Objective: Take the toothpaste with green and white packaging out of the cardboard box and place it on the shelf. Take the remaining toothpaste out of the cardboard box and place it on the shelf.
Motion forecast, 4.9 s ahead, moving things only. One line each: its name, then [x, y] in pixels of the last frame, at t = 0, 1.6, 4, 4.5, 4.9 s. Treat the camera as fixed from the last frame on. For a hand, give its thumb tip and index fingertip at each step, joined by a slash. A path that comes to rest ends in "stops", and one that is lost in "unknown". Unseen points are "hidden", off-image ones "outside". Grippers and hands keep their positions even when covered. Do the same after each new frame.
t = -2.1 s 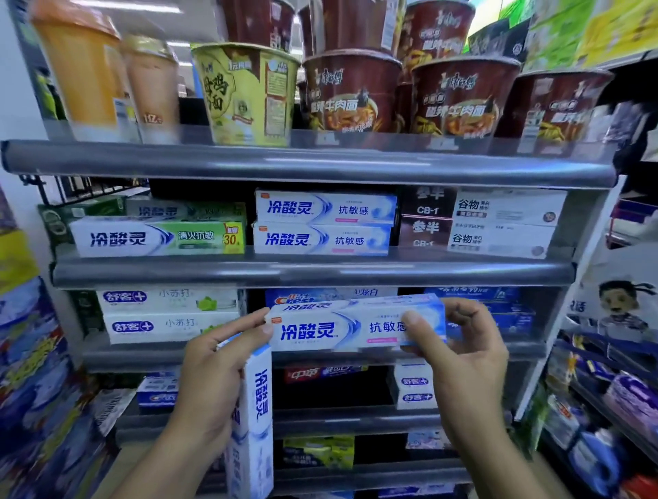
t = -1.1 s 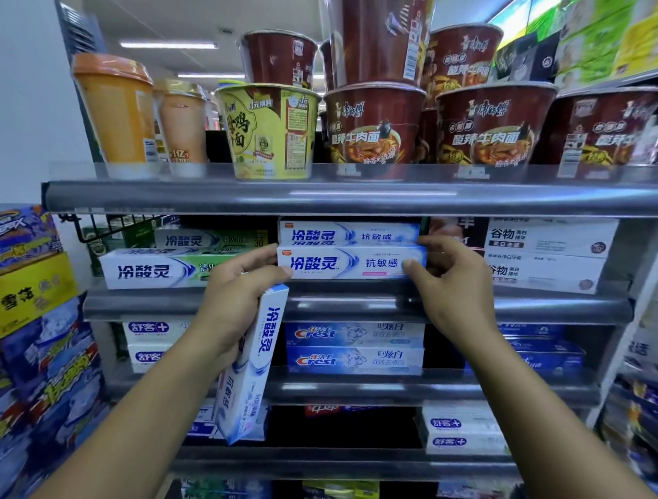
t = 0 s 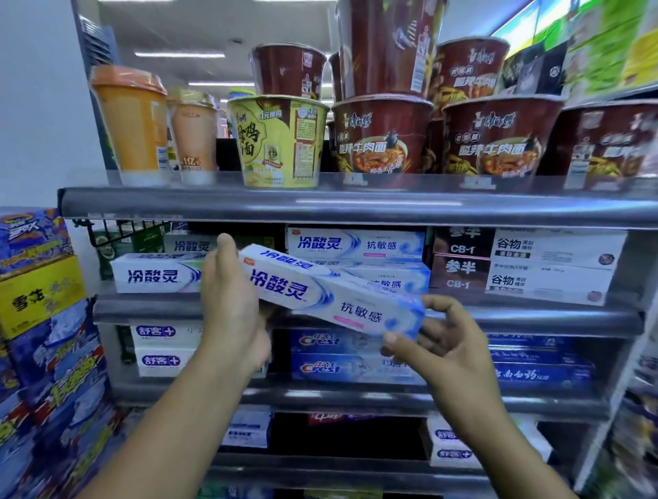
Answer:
left hand: [225, 234]/[255, 250] outside outside outside outside
right hand: [387, 340]/[408, 308] outside unknown

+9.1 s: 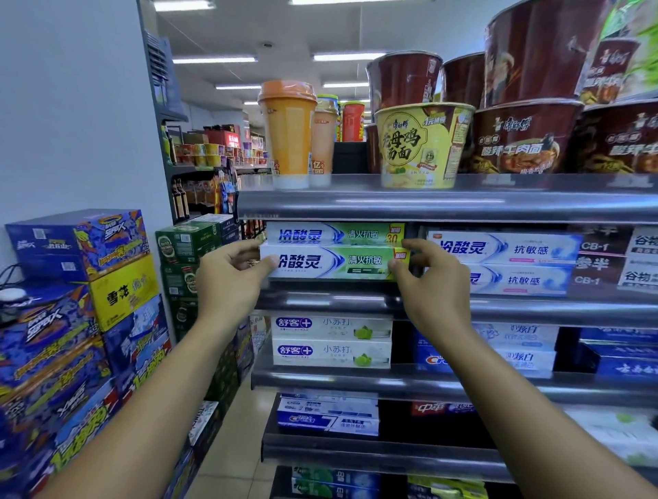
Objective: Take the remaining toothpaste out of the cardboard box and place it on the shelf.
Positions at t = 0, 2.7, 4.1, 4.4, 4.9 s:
left hand: [276, 255]/[263, 238] outside unknown
right hand: [394, 257]/[402, 241] outside unknown

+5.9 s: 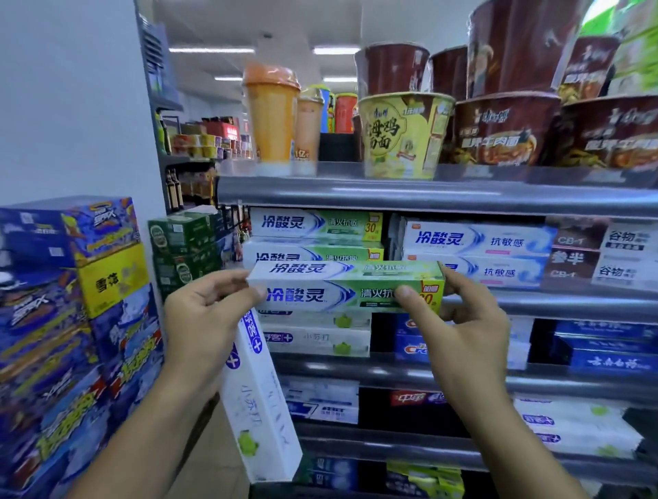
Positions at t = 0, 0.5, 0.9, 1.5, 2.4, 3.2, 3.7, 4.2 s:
green and white toothpaste box: [347, 287] [319, 229] [321, 230] [313, 227] stops
white Saky toothpaste box with green teapot: [257, 393] [253, 316] [251, 326] [349, 320] [517, 417] [585, 440] stops
left hand: [263, 289]/[255, 275] [254, 220]/[246, 211] [271, 231]/[258, 210] [293, 227]/[293, 249] [434, 392]/[448, 396] [537, 437]/[522, 417] [531, 425]/[512, 414] [512, 464]/[508, 449]
right hand: [406, 289]/[431, 265] [369, 230]/[390, 216] [371, 233]/[388, 215] [396, 388]/[389, 352] [612, 441]/[614, 412] [645, 454]/[648, 437] [632, 431]/[634, 419] [636, 473]/[635, 459]

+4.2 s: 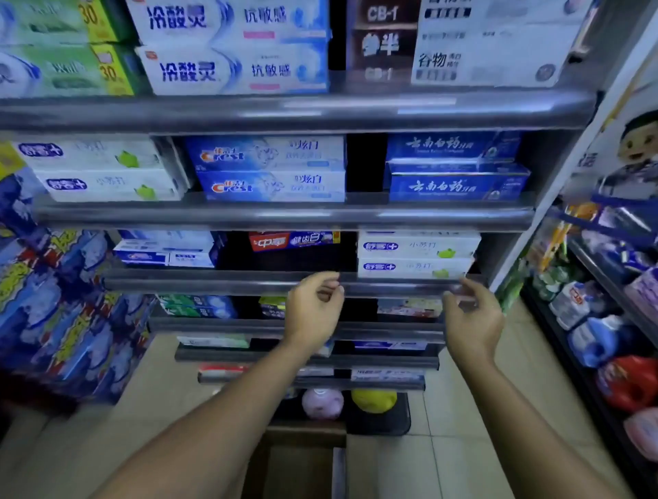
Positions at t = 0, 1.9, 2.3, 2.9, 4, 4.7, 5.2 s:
blue Crest toothpaste box: hidden [312, 480] [331, 490] [340, 492] [239, 347] [222, 283] [243, 228]
white Saky toothpaste box with green teapot: hidden [326, 469] [326, 469] [324, 470] [53, 389] [136, 334] [163, 317]
left hand: [336, 291]/[336, 280] [308, 496]/[314, 494] unknown
right hand: [448, 292]/[455, 281] [313, 497]/[318, 496] outside outside [261, 331]/[283, 312] [252, 288]/[282, 255] [312, 276]/[332, 248]

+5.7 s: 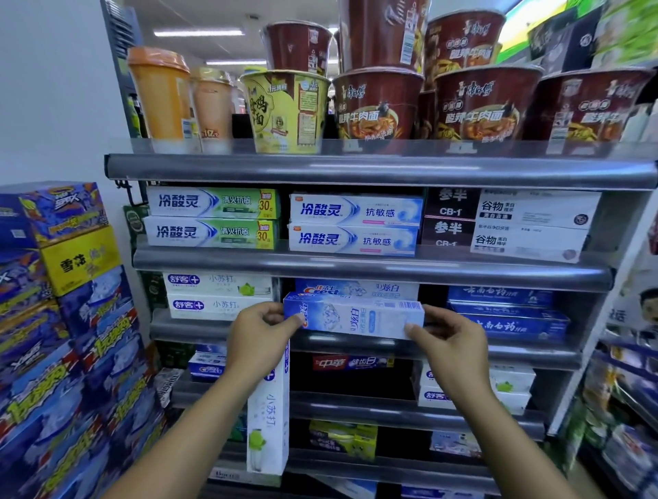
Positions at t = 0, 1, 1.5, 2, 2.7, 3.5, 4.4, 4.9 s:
white Saky toothpaste box with green teapot: [268, 401] [267, 395] [281, 394] [257, 359] [214, 300] [218, 306] hidden hidden
left hand: [303, 313]/[293, 314] [309, 309]/[296, 316] [269, 319]/[271, 329] [198, 313]/[206, 320] [174, 303]/[166, 284] [175, 305]/[172, 298] outside unknown
right hand: [407, 325]/[420, 306] [402, 316]/[406, 304] [356, 376]/[360, 368] [299, 394]/[320, 369] [256, 305]/[272, 284] [257, 311]/[272, 290] outside outside

